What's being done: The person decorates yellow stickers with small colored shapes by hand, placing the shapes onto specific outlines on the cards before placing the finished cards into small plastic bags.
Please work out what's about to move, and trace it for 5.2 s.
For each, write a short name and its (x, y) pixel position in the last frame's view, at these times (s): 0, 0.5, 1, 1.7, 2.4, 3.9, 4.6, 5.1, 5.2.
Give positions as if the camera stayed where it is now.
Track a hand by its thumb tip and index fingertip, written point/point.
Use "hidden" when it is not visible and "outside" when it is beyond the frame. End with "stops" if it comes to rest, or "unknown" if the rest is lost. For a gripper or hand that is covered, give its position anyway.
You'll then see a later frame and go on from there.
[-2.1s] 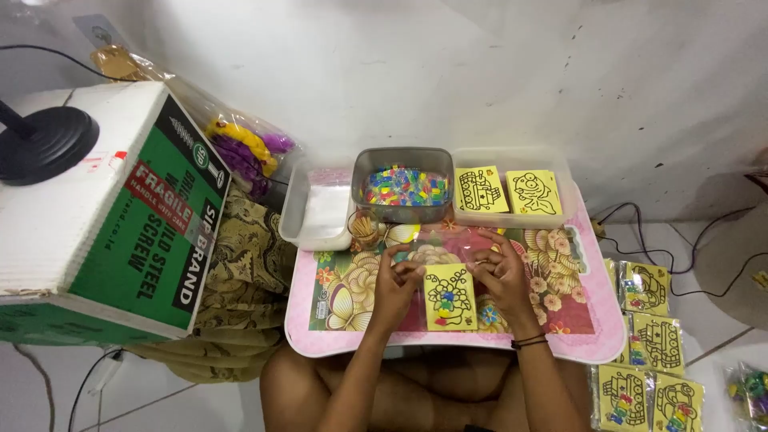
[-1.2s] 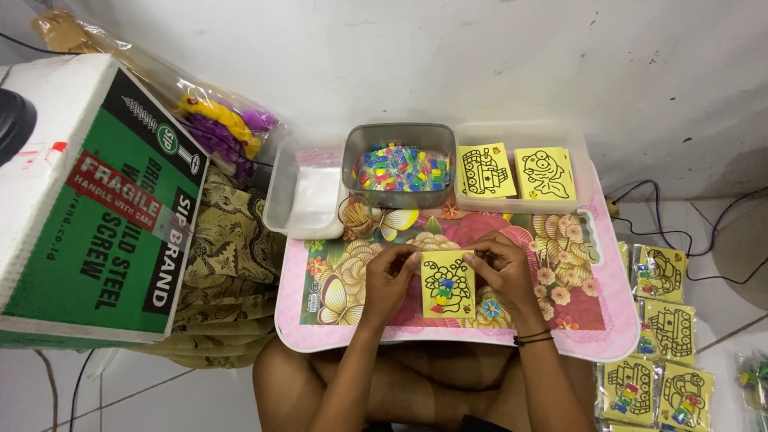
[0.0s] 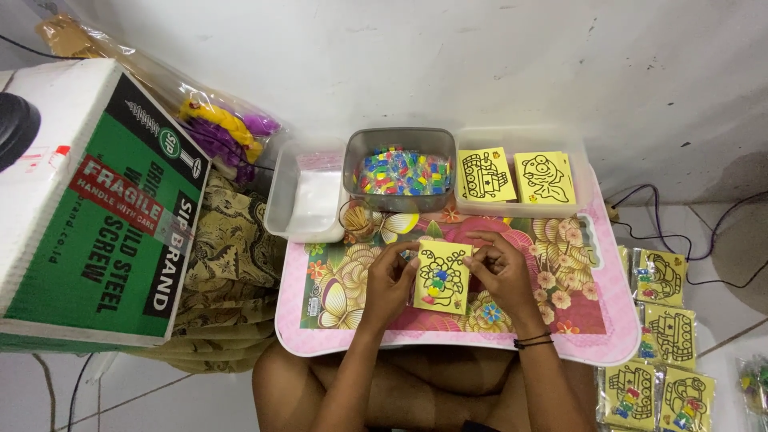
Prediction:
bagged yellow grape picture card with colored pieces: (443, 277) (444, 273) (444, 272) (463, 253) (485, 277) outside outside stops
left hand: (415, 262)/(418, 250) (423, 268)/(419, 245) (415, 261)/(409, 240) (426, 265)/(430, 261) (428, 269)/(432, 264) stops
right hand: (466, 259)/(469, 236) (469, 253)/(468, 246) (466, 261)/(468, 245) (486, 249)/(485, 242) (510, 289)/(506, 275) outside/(631, 429) outside/(629, 429) outside/(626, 430) outside/(626, 428)

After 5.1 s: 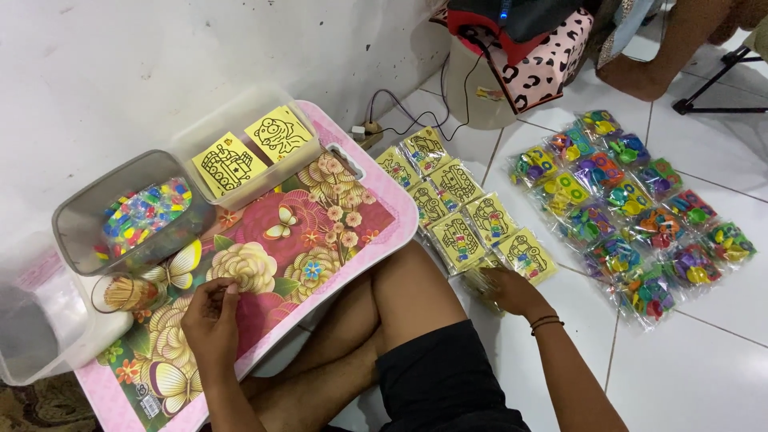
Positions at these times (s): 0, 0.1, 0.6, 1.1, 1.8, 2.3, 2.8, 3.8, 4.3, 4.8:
right hand: (486, 298)/(483, 270) (480, 296)/(482, 269) (473, 287)/(483, 255) (441, 248)/(433, 220) (424, 225)/(418, 199) (409, 217)/(405, 198) (388, 183)/(382, 168) (410, 169)/(411, 157) (416, 160)/(413, 142) (451, 189)/(442, 173)

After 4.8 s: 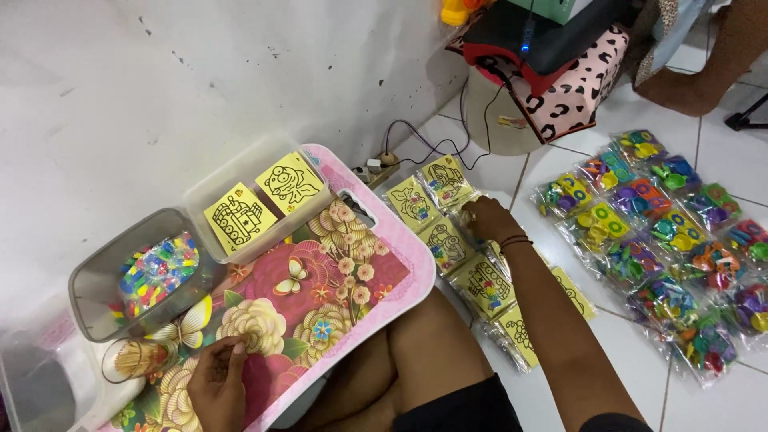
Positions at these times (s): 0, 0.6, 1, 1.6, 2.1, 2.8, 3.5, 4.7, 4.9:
left hand: (242, 349)/(240, 342) (242, 351)/(241, 344) (242, 350)/(240, 343) (246, 349)/(245, 343) (244, 350)/(243, 344) (247, 350)/(244, 344) (248, 347)/(246, 340) (240, 343)/(242, 338) (122, 389)/(121, 381)
right hand: (473, 227)/(464, 209) (512, 270)/(503, 251) (519, 258)/(523, 242) (546, 318)/(548, 280) (555, 314)/(556, 263) (546, 328)/(539, 293) (547, 304)/(541, 277) (269, 291)/(262, 276) (265, 288)/(264, 284)

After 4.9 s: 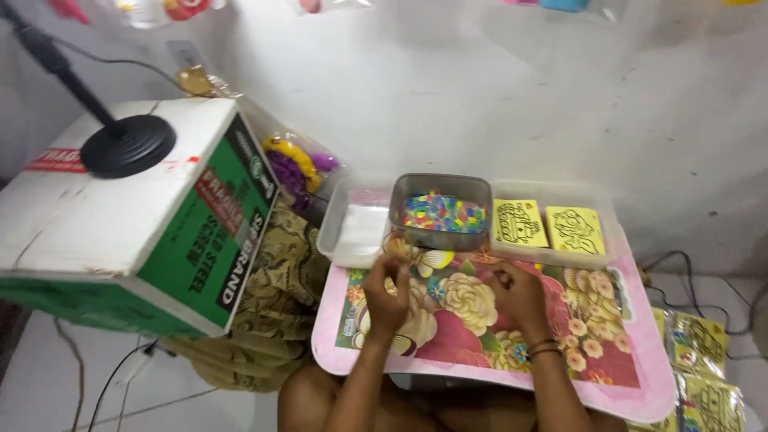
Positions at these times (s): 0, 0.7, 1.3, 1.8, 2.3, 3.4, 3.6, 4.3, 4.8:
small clear plastic bag: hidden hidden (369, 169) (487, 261) (483, 284) (481, 302) (481, 300) (491, 303) (491, 295)
left hand: (404, 264)/(408, 260) (359, 241)/(358, 230) (337, 172)/(361, 165) (461, 249)/(485, 224) (472, 290)/(461, 253) (477, 299)/(469, 290) (468, 287)/(472, 288) (475, 310)/(473, 305) (470, 302)/(468, 298)
right hand: (488, 281)/(487, 278) (502, 280)/(498, 277) (503, 278)/(498, 276) (543, 267)/(507, 272) (510, 271)/(506, 276) (509, 277)/(502, 275) (510, 285)/(510, 287) (509, 286)/(507, 275) (538, 268)/(534, 258)

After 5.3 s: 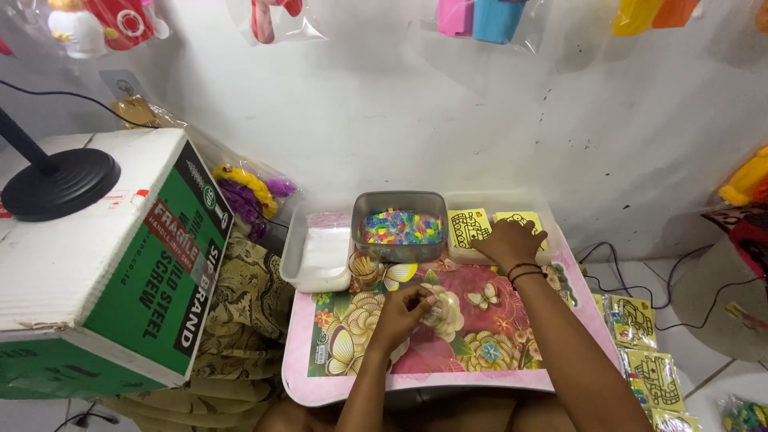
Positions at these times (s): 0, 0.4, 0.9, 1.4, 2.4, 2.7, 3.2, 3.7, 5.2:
yellow tank picture card: (469, 228) (467, 225) (497, 255) (503, 284) (495, 268) (493, 268) (485, 273) (484, 293) (487, 279)
small clear plastic bag: (430, 316) (427, 317) (428, 318) (431, 319) (430, 320) (430, 319) (434, 327) (436, 321) (442, 278)
left hand: (431, 300)/(434, 305) (432, 302)/(435, 306) (433, 303)/(433, 303) (438, 303)/(436, 303) (438, 299)/(440, 300) (437, 296)/(442, 294) (432, 296)/(440, 289) (437, 300)/(450, 294) (425, 292)/(399, 256)
right hand: (476, 243)/(499, 237) (474, 237)/(494, 229) (522, 255)/(526, 241) (524, 283)/(514, 272) (514, 272)/(514, 269) (513, 272)/(513, 270) (506, 276)/(506, 275) (505, 294)/(499, 274) (491, 286)/(498, 270)

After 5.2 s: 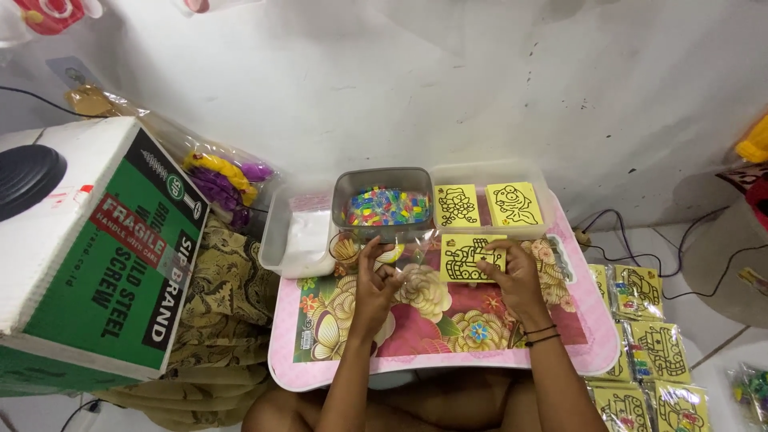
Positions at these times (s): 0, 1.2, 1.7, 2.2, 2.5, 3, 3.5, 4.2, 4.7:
yellow tank picture card: (473, 258) (439, 278) (431, 279) (422, 285) (423, 281) (419, 283) stops
small clear plastic bag: (422, 259) (442, 277) (438, 277) (432, 285) (433, 281) (430, 283) (430, 285) stops
left hand: (405, 275)/(378, 238) (415, 283)/(408, 257) stops
right hand: (475, 265)/(482, 249) (474, 272)/(472, 257) (471, 275)/(463, 264) (467, 282)/(459, 281) (465, 272)/(458, 273) (468, 277)/(456, 261) stops

